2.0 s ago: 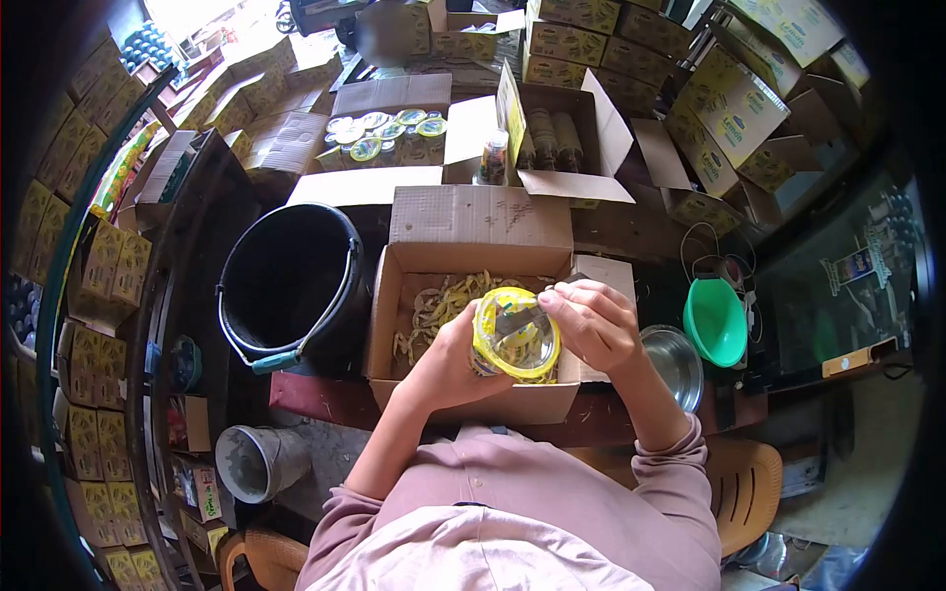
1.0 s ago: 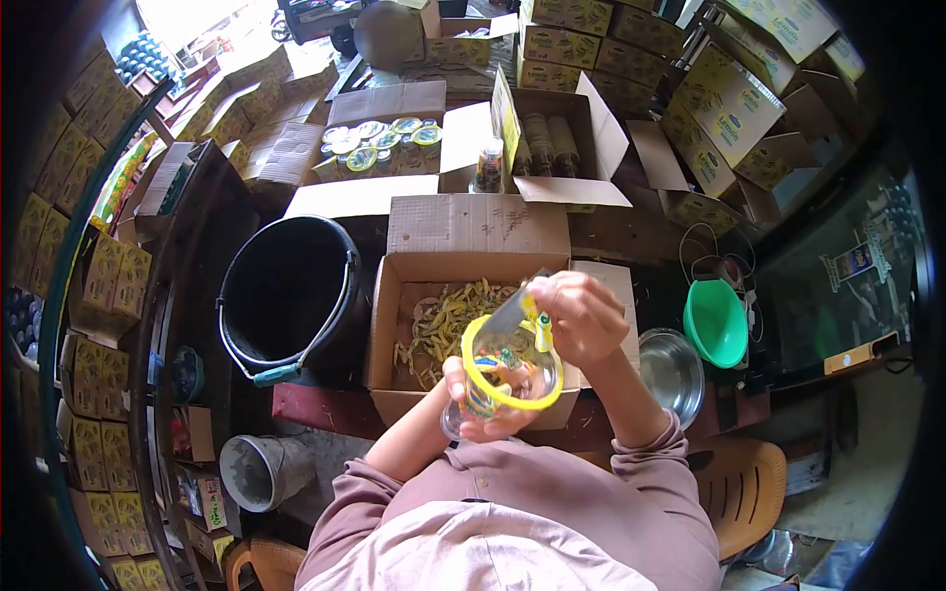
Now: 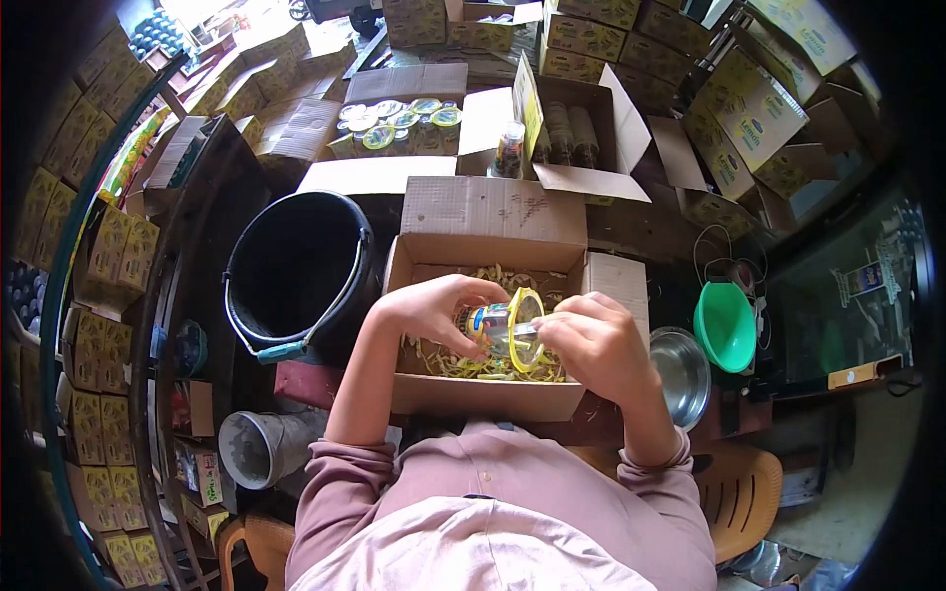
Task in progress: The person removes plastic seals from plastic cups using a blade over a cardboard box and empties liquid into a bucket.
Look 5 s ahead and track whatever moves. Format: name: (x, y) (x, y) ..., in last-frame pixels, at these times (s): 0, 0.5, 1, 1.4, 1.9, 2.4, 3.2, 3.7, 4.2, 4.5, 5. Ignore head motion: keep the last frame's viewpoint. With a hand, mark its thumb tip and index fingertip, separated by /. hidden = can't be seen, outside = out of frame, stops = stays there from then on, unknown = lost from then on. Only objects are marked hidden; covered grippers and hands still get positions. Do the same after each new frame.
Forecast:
clear plastic cup with yellow rim: (503, 327) (468, 300) (473, 320) (455, 299) (487, 315) (487, 323) (484, 323) (484, 323) (482, 317) (482, 314) (475, 311)
metal blade: (526, 328) (570, 302) (514, 318) (555, 308) (523, 301) (533, 288) (524, 291) (522, 291) (521, 293) (519, 290) (549, 281)
left hand: (481, 360)/(512, 311) (449, 337)/(475, 285) (457, 345)/(482, 299) (437, 330)/(460, 280) (473, 359)/(503, 290) (468, 366)/(502, 303) (464, 365)/(502, 300) (465, 364)/(503, 299) (461, 358)/(495, 294) (464, 358)/(496, 292) (461, 355)/(490, 287)
right hand: (550, 343)/(548, 335) (601, 307)/(601, 309) (544, 334)/(545, 331) (583, 319)/(584, 319) (566, 313)/(564, 313) (573, 303)/(578, 306) (566, 302)/(570, 308) (566, 303)/(573, 310) (566, 309)/(569, 313) (559, 307)/(562, 317) (569, 299)/(573, 293)

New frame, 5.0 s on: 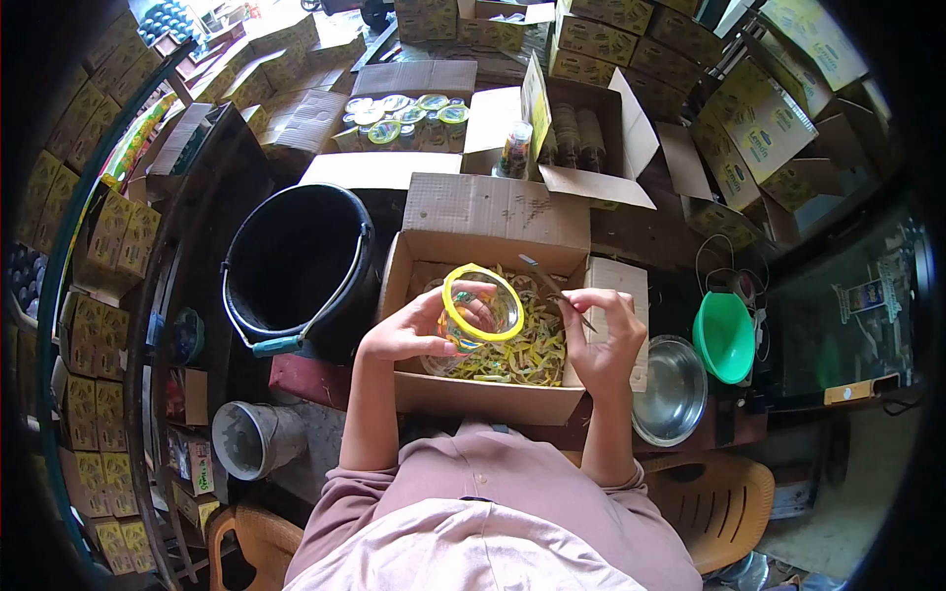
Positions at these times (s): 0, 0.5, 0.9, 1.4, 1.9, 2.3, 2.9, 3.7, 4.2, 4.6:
clear plastic cup with yellow rim: (475, 313) (480, 323) (482, 324) (483, 325) (481, 319) (421, 290) (423, 292) (450, 299) (475, 297) (481, 293)
metal blade: (551, 287) (524, 294) (525, 296) (526, 297) (553, 281) hidden hidden (536, 319) (543, 288) (533, 287)
right hand: (570, 305)/(575, 299) (555, 309)/(543, 299) (553, 309)/(545, 299) (559, 312)/(547, 302) (575, 306)/(568, 284) (534, 347)/(523, 339) (531, 339)/(517, 325) (556, 332)/(550, 307) (539, 315)/(551, 301) (524, 319)/(537, 306)

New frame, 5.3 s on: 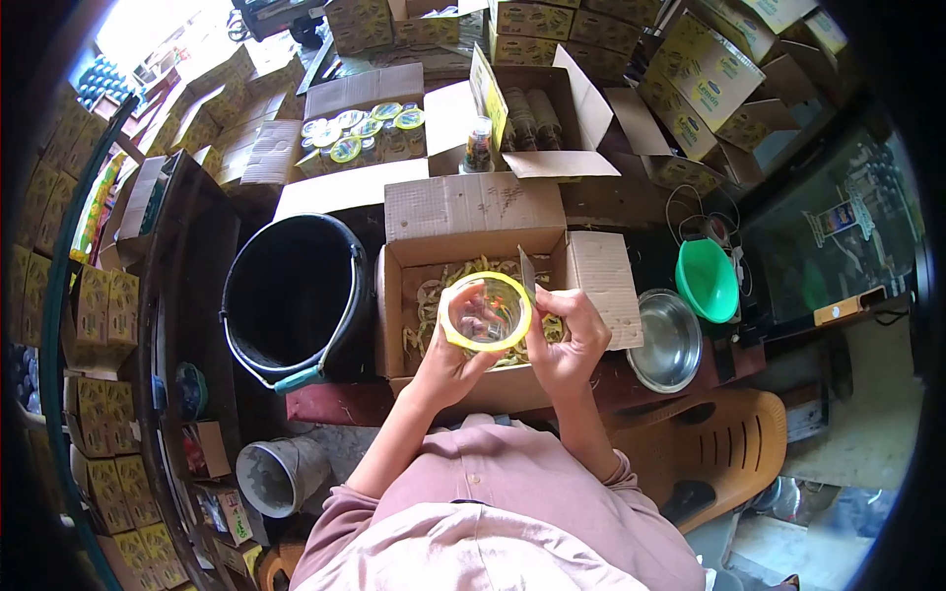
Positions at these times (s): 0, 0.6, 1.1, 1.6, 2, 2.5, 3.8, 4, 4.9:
clear plastic cup with yellow rim: (485, 313) (488, 309) (506, 320) (497, 299) (490, 297) (479, 293) (491, 292) (494, 293) (495, 302)
metal blade: (528, 276) (537, 276) (549, 281) (539, 256) (535, 260) (540, 259) (531, 277) (540, 270) (542, 275)
left hand: (502, 350)/(478, 288) (515, 351)/(489, 283) (531, 359)/(505, 297) (520, 340)/(497, 275) (508, 334)/(493, 273) (477, 318)/(482, 259) (519, 324)/(488, 263) (525, 325)/(495, 269) (522, 338)/(497, 277)
right hand: (530, 307)/(534, 292) (537, 309)/(546, 300) (551, 314)/(556, 299) (540, 290)/(548, 276) (536, 291)/(541, 279) (533, 289)/(545, 282) (535, 301)/(542, 292) (541, 299)/(547, 288) (543, 305)/(550, 295)

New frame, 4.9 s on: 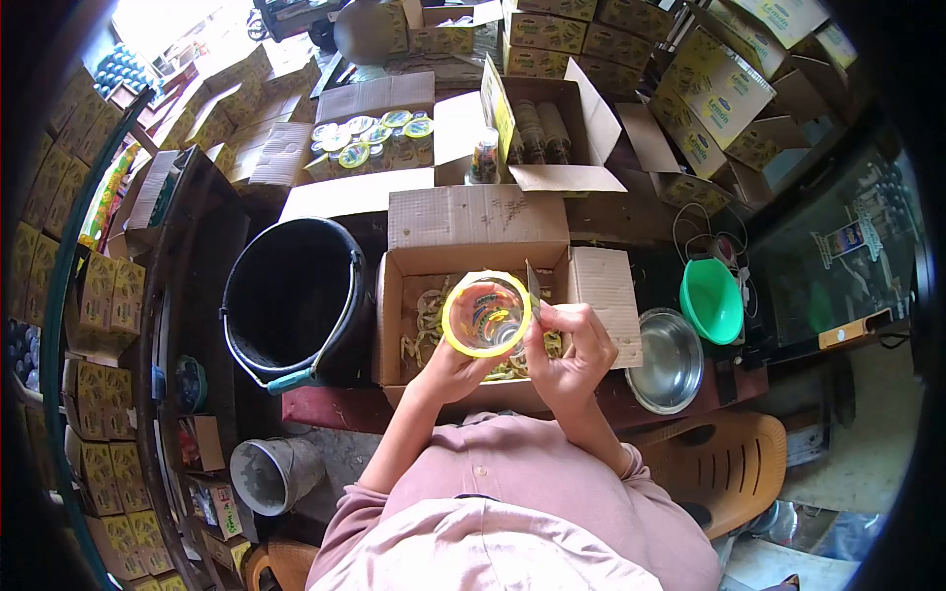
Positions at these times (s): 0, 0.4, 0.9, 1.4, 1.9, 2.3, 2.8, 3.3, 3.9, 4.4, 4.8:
left hand: (513, 353)/(490, 289) (510, 360)/(492, 290) (503, 349)/(482, 283) (512, 349)/(492, 284) (508, 344)/(486, 279) (502, 348)/(491, 288) (502, 356)/(500, 297) (497, 359)/(500, 299) (500, 343)/(481, 274) (505, 352)/(492, 286) (494, 346)/(494, 285)

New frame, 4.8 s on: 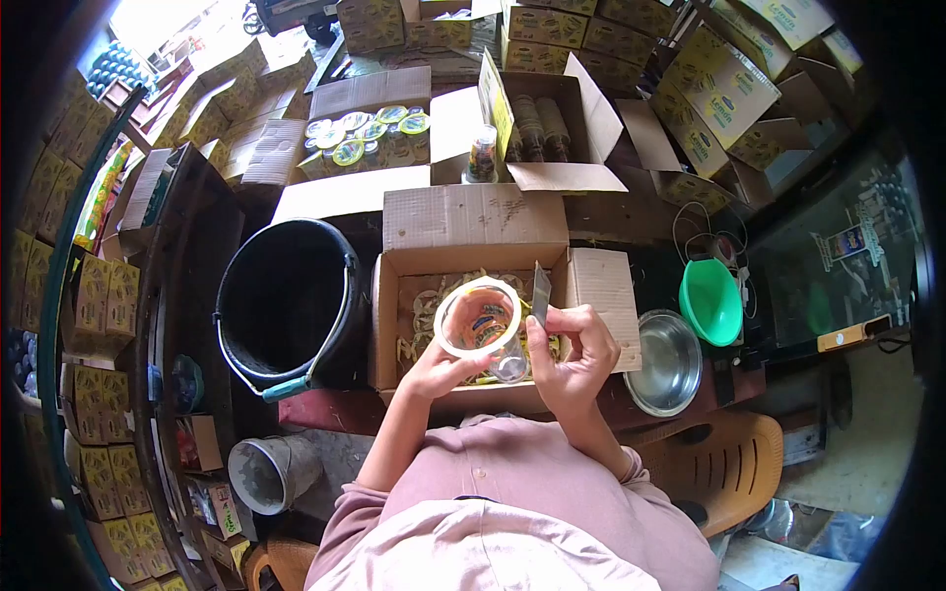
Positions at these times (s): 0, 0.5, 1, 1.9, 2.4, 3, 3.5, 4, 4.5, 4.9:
metal blade: (540, 294) (525, 291) (530, 290) (532, 292) (533, 291) (522, 308) (530, 299) (539, 307) (528, 310) (530, 296)
left hand: (492, 360)/(492, 294) (489, 341)/(485, 289) (512, 347)/(485, 290) (509, 364)/(492, 300) (498, 373)/(495, 303) (502, 361)/(485, 295) (511, 369)/(493, 303) (504, 364)/(493, 300) (509, 363)/(490, 299) (512, 370)/(495, 304)
right hand: (534, 323)/(545, 320) (530, 320)/(536, 313) (533, 319)/(540, 316) (536, 321)/(541, 315) (536, 322)/(544, 317) (523, 337)/(532, 335) (531, 329)/(538, 325) (536, 336)/(548, 333) (531, 336)/(537, 331) (534, 325)/(541, 319)

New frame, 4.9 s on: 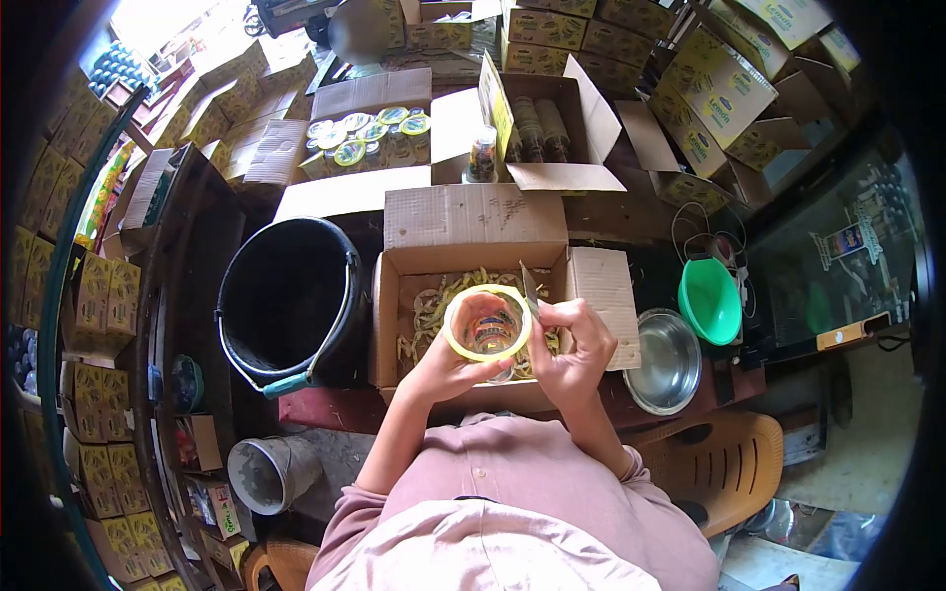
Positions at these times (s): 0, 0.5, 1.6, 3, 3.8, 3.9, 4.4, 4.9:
metal blade: (529, 290) (526, 300) (530, 301) (525, 297) (529, 298) (528, 306) (523, 310) (536, 303)
left hand: (512, 363)/(495, 299) (508, 358)/(492, 295) (496, 361)/(488, 291) (505, 359)/(489, 290) (512, 356)/(477, 290) (511, 353)/(468, 288) (508, 356)/(467, 295) (515, 361)/(476, 297)
right hand: (533, 319)/(541, 312) (532, 324)/(540, 320) (529, 330)/(539, 327) (530, 322)/(536, 316) (528, 328)/(537, 325) (528, 332)/(537, 330) (528, 336)/(532, 333) (532, 330)/(542, 325)

